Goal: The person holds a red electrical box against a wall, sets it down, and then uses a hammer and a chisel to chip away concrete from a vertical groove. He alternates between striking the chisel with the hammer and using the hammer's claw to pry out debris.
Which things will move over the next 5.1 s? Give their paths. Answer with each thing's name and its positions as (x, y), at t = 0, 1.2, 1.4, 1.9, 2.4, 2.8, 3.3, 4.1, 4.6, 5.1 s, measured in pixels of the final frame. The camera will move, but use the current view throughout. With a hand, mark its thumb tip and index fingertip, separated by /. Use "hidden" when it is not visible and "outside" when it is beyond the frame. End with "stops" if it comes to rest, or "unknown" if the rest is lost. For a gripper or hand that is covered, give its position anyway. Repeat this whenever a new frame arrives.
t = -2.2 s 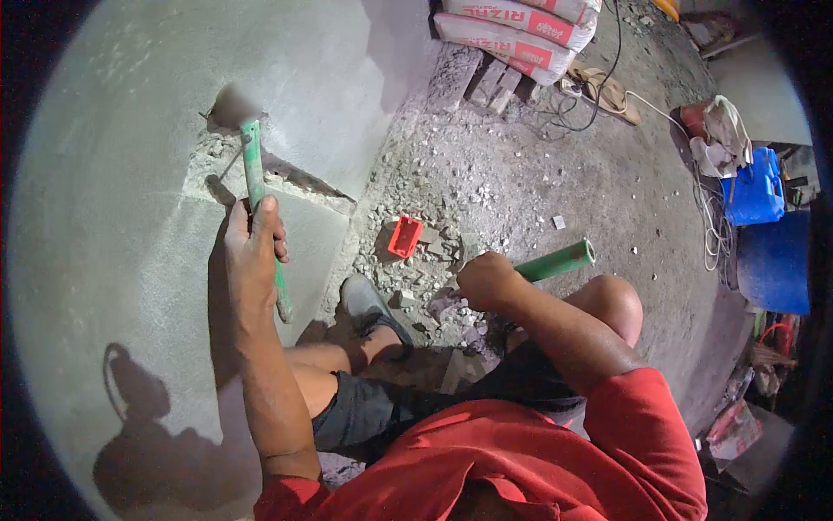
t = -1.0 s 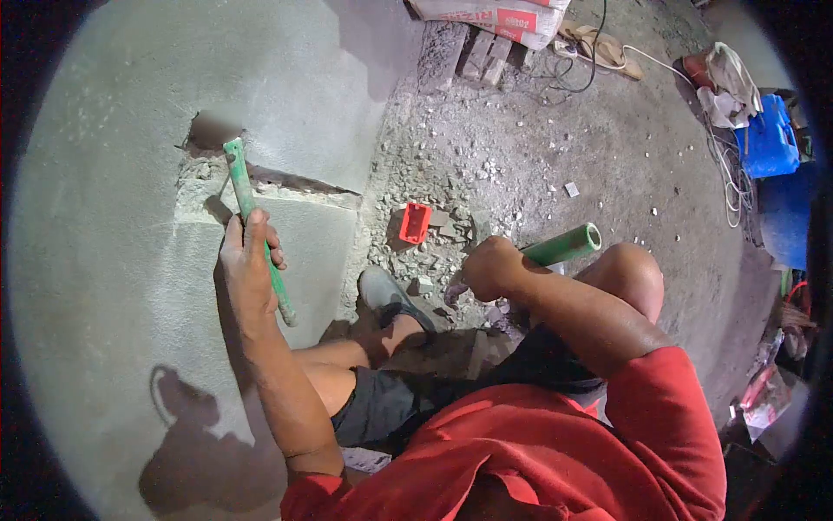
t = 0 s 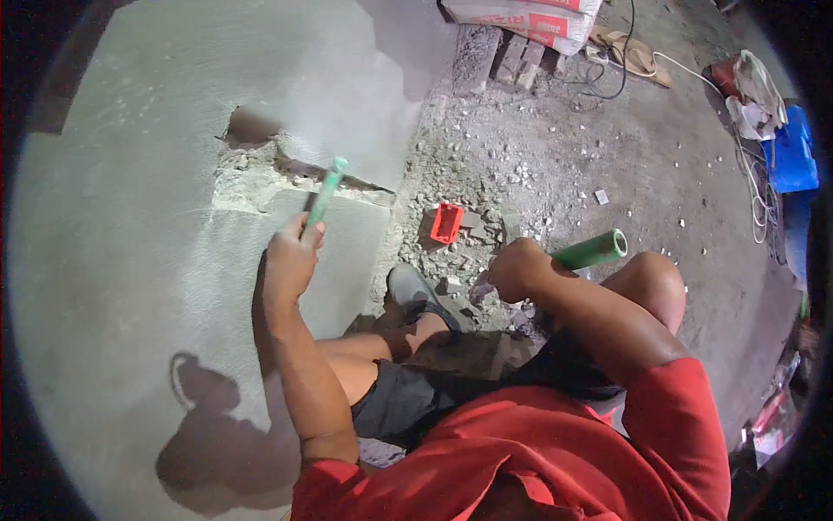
green-handled chisel: (316, 215) (266, 210) (265, 203) (266, 204) (287, 201) (268, 208) (269, 202) (365, 213) (310, 213) (277, 206)
claw hammer with green handle: (562, 259) (472, 250) (383, 212) (314, 165) (311, 171) (333, 196) (323, 143) (393, 156) (426, 174) (439, 177)
left hand: (320, 225)/(316, 226) (271, 210)/(273, 216) (273, 203)/(280, 212) (272, 199)/(283, 209) (290, 208)/(293, 218) (273, 203)/(282, 213) (274, 196)/(285, 203) (375, 236)/(374, 236) (319, 212)/(326, 219) (280, 196)/(286, 207)
right hand: (513, 283)/(513, 277) (476, 269)/(477, 248) (369, 252)/(371, 232) (294, 187)/(309, 191) (297, 181)/(317, 200) (320, 208)/(331, 204) (304, 170)/(325, 171) (381, 167)/(398, 187) (417, 182)/(434, 207) (429, 188)/(445, 211)

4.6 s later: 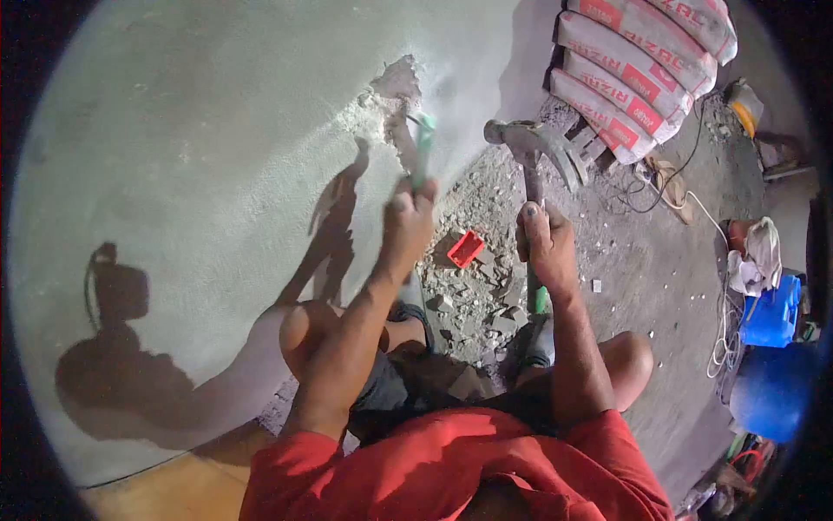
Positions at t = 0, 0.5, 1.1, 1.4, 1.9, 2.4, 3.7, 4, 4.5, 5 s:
green-handled chisel: (419, 176) (387, 153) (406, 172) (391, 146) (397, 147) (409, 184) (429, 198) (394, 146) (393, 145) (384, 169)
claw hammer with green handle: (535, 198) (546, 205) (559, 201) (546, 193) (478, 169) (488, 197) (537, 206) stops
left hand: (433, 180)/(426, 188) (400, 147)/(391, 159) (412, 177)/(407, 187) (403, 152)/(388, 157) (407, 157)/(385, 157) (424, 182)/(406, 185) (436, 201)/(433, 222) (408, 147)/(384, 158) (404, 147)/(404, 170) (398, 166)/(389, 185)
right hand: (531, 200)/(523, 224) (541, 209)/(533, 231) (555, 199)/(544, 220) (542, 191)/(529, 210) (470, 163)/(454, 184) (488, 186)/(471, 211) (545, 189)/(522, 207) stops

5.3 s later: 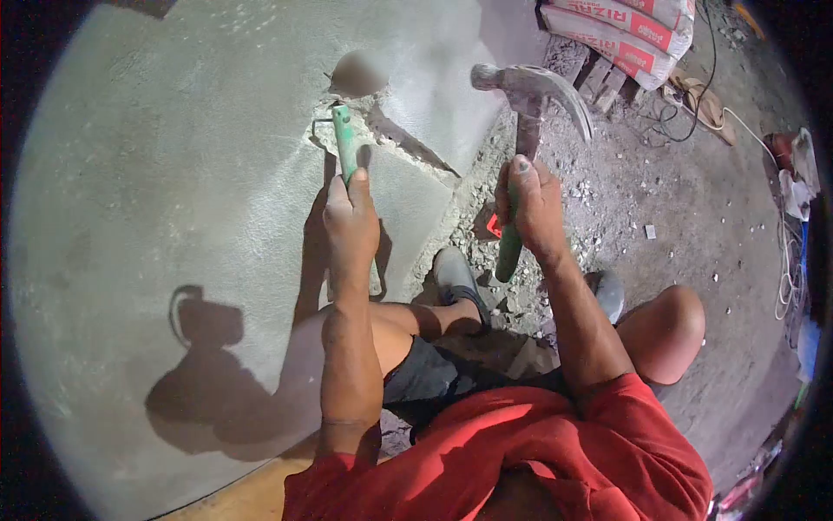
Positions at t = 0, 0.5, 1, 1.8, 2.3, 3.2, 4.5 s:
green-handled chisel: (349, 167) (342, 167) (449, 238) (452, 203) (450, 189) (472, 230) (450, 197)
claw hammer with green handle: (523, 159) (410, 171) (468, 169) (529, 204) (515, 182) (509, 165) (509, 184)
left hand: (360, 169)/(361, 187) (351, 171)/(366, 186) (443, 201)/(455, 212) (457, 204)/(445, 210) (458, 191)/(449, 202) (467, 235)/(453, 237) (456, 197)/(449, 204)
right hand: (515, 156)/(505, 182) (405, 193)/(418, 170) (453, 185)/(461, 173) (519, 205)/(524, 216) (520, 179)/(508, 200) (503, 161)/(501, 183) (488, 190)/(489, 204)

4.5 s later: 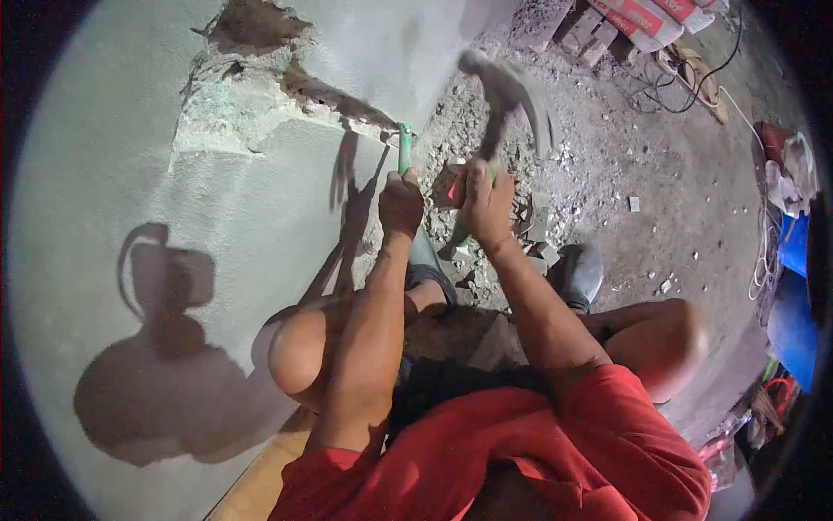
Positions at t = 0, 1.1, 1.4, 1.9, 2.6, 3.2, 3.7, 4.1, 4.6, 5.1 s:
green-handled chisel: (405, 167) (404, 163) (405, 168) (407, 167) (407, 170) (402, 160) (436, 179) (430, 239) (461, 198) (456, 207)
claw hammer with green handle: (487, 156) (461, 150) (457, 175) (464, 173) (445, 168) (432, 164) (492, 157) (569, 228) (578, 172) (578, 172)
red electrical box: (454, 186) (454, 186) (454, 186) (454, 186) (454, 186) (454, 186) (454, 186) (508, 247) (517, 251) (517, 251)
left hand: (413, 168)/(404, 175) (412, 163)/(405, 176) (411, 167)/(404, 179) (417, 166)/(408, 178) (413, 171)/(409, 185) (414, 165)/(408, 171) (438, 188)/(431, 185) (450, 239)/(442, 244) (449, 174)/(452, 184) (328, 191)/(330, 166)
right hand: (460, 165)/(458, 181) (448, 148)/(456, 163) (443, 166)/(454, 168) (448, 169)/(462, 179) (479, 150)/(478, 175) (445, 157)/(459, 165) (496, 152)/(504, 169) (513, 226)/(539, 237) (507, 178)/(512, 176) (483, 206)/(484, 204)

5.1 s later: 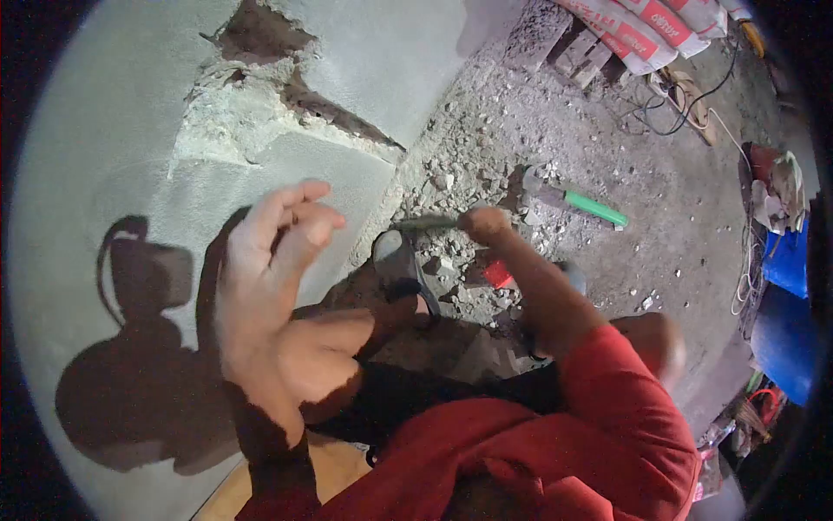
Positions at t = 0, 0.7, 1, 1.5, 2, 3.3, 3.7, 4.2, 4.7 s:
green-handled chisel: (442, 223) (446, 206) (530, 126) (411, 217) (395, 195) (414, 208) (409, 181) stops
claw hammer with green handle: (573, 199) (573, 199) (573, 199) (574, 199) (550, 225) (453, 193) (478, 174) (467, 179) (457, 174)
left hand: (327, 210)/(328, 184) (329, 218)/(316, 194) (352, 211)/(334, 195) (420, 216)/(406, 222) (398, 197)/(392, 210) (407, 217)/(403, 225) (411, 185)/(404, 193) stops
right hand: (469, 223)/(470, 221) (465, 197)/(474, 193) (528, 141)/(527, 149) (524, 206)/(530, 193) (545, 238)/(550, 231) (452, 197)/(470, 200) (472, 168)/(479, 181) (454, 179)/(470, 184) (452, 167)/(466, 170)

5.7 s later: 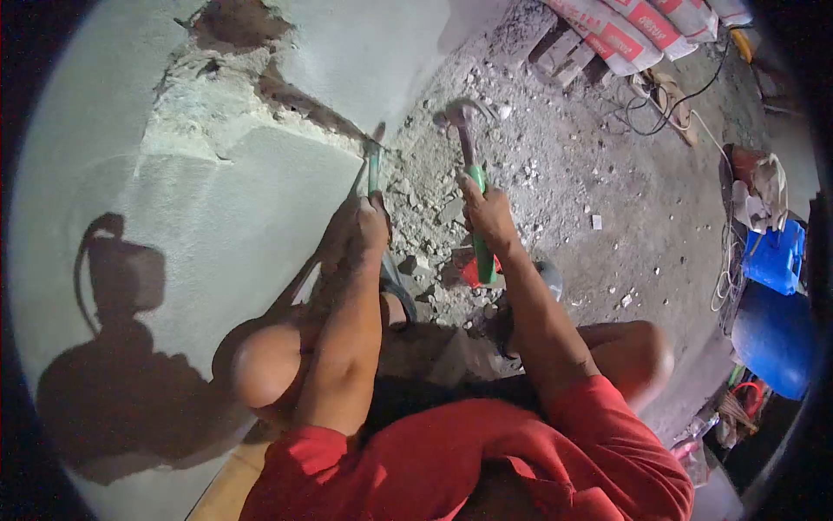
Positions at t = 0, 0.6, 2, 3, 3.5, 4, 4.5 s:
green-handled chisel: (374, 186) (377, 196) (407, 222) (385, 194) (376, 185) stops
claw hammer with green handle: (476, 180) (428, 188) (461, 194) (454, 191) (433, 206) (420, 186) (434, 170)
left hand: (379, 190)/(373, 198) (380, 195)/(377, 210) (400, 228)/(397, 231) (381, 211)/(378, 217) (381, 185)/(371, 195) stops
right hand: (464, 176)/(466, 196) (413, 193)/(431, 193) (446, 194)/(461, 203) (438, 192)/(446, 199) (414, 200)/(420, 203) (410, 189)/(423, 195) (420, 167)/(426, 174)

